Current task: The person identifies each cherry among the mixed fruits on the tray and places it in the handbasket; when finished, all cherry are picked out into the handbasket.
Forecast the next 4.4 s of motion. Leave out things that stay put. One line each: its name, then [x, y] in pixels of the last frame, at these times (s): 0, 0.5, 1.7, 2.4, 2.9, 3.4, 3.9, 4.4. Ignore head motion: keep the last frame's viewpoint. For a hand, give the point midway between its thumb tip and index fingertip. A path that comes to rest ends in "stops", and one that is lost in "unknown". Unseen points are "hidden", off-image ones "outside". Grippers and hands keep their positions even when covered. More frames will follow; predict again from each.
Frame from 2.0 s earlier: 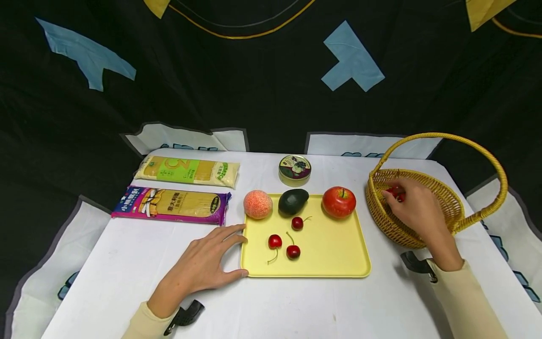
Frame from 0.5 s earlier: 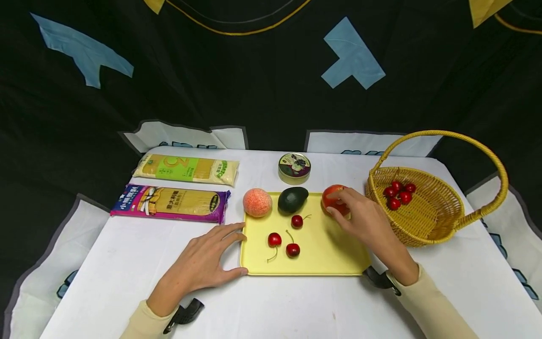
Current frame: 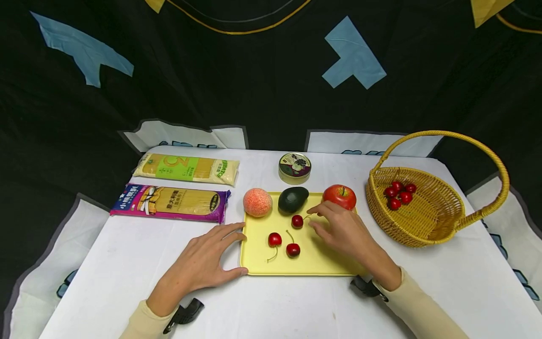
dark red cherry: [297, 221] [297, 221] [310, 223] [327, 208] [360, 188] [383, 183] [395, 191] [406, 197]
right hand: [302, 219] [290, 223] [301, 225] [320, 210] [352, 190] [374, 184] [386, 189] [391, 195]

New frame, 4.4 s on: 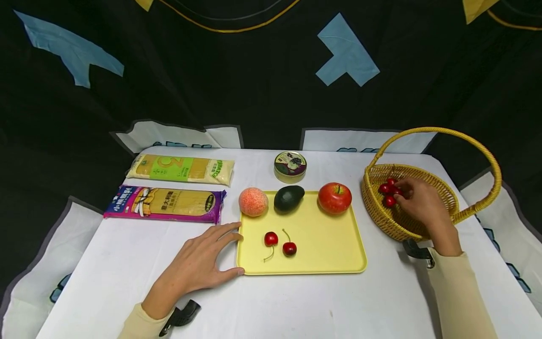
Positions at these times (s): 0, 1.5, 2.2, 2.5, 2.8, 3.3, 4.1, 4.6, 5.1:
dark red cherry: [290, 249] [290, 249] [290, 249] [290, 249] [290, 249] [296, 240] [343, 190] [369, 181] [379, 180]
right hand: [386, 192] [333, 200] [287, 237] [281, 248] [280, 252] [287, 243] [335, 193] [360, 182] [371, 183]

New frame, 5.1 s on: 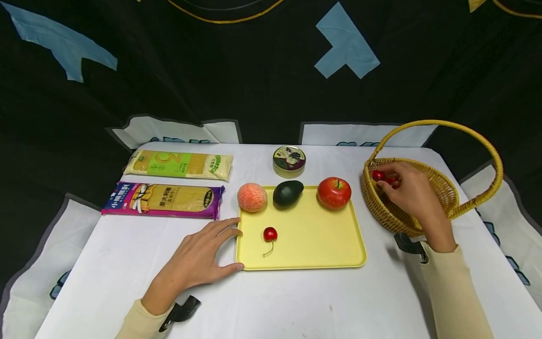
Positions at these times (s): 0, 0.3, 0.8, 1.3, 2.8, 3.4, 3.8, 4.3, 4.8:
dark red cherry: [379, 175] [384, 177] [392, 182] [402, 189] [410, 208] stops
right hand: [371, 178] [377, 179] [384, 184] [383, 189] [329, 188] [280, 220] [266, 235] [262, 242] [267, 242]

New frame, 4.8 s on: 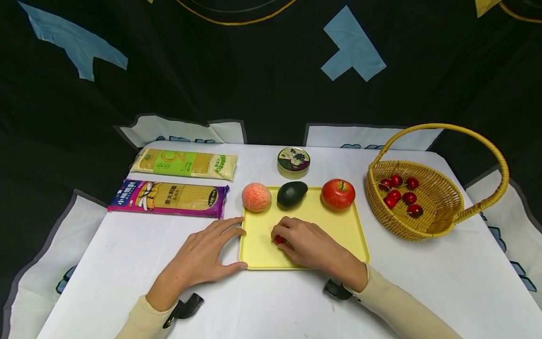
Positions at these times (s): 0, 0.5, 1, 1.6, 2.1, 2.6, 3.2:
bright red cherry: [279, 238] [298, 224] [328, 208] [362, 197] [390, 196] [400, 197] [402, 201]
right hand: [270, 242] [287, 228] [318, 213] [353, 199] [380, 195] [391, 198] [391, 203]

